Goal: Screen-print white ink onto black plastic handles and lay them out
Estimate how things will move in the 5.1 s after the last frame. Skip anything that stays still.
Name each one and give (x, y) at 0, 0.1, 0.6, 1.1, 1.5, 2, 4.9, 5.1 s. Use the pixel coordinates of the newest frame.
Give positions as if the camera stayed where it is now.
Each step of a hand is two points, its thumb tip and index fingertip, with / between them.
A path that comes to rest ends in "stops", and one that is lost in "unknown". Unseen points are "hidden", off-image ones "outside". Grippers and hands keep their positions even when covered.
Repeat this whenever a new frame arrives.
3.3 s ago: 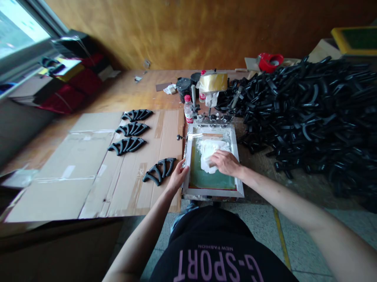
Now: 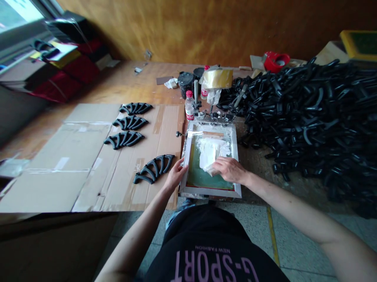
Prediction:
screen printing frame with yellow edge: (211, 158) (211, 158) (213, 159) (239, 108) stops
small ink squeegee: (212, 168) (214, 162) (212, 131) hidden hidden hidden (217, 102) (217, 102)
black plastic handle: (169, 162) (169, 162) (169, 162) (169, 162) (169, 162) (157, 160) (134, 158) (134, 158)
black plastic handle: (162, 163) (162, 163) (162, 163) (162, 163) (162, 163) (152, 165) (126, 159) (126, 159)
black plastic handle: (156, 165) (156, 165) (156, 165) (156, 165) (156, 165) (144, 170) (119, 159) (119, 159)
black plastic handle: (149, 170) (149, 170) (149, 170) (149, 170) (149, 170) (136, 174) (111, 161) (111, 161)
black plastic handle: (143, 178) (143, 178) (143, 178) (143, 178) (143, 178) (127, 182) (103, 164) (103, 164)
black plastic handle: hidden hidden hidden (212, 158) (166, 174) (169, 163) stops
left hand: (188, 166)/(185, 159) (188, 165)/(185, 159) (180, 155)/(183, 152) (173, 125)/(185, 124) (166, 174)/(175, 178) (137, 176)/(144, 186) (163, 181)/(156, 176) (163, 169)/(157, 164)
right hand: (216, 166)/(215, 169) (216, 165)/(214, 166) (215, 135)/(214, 122) (219, 158)/(222, 158) (173, 182)/(175, 181) (153, 175)/(158, 170) unknown

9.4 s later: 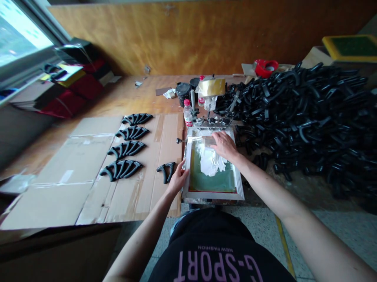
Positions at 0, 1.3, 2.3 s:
screen printing frame with yellow edge: (213, 162) (232, 119) (232, 119)
small ink squeegee: (210, 141) (213, 106) (213, 106)
black plastic handle: hidden (213, 162) (159, 181)
left hand: (190, 170)/(186, 162) (168, 121)/(181, 123) (161, 159)/(164, 168)
right hand: (212, 146)/(211, 139) (220, 162)/(224, 161) (216, 164)/(216, 162)

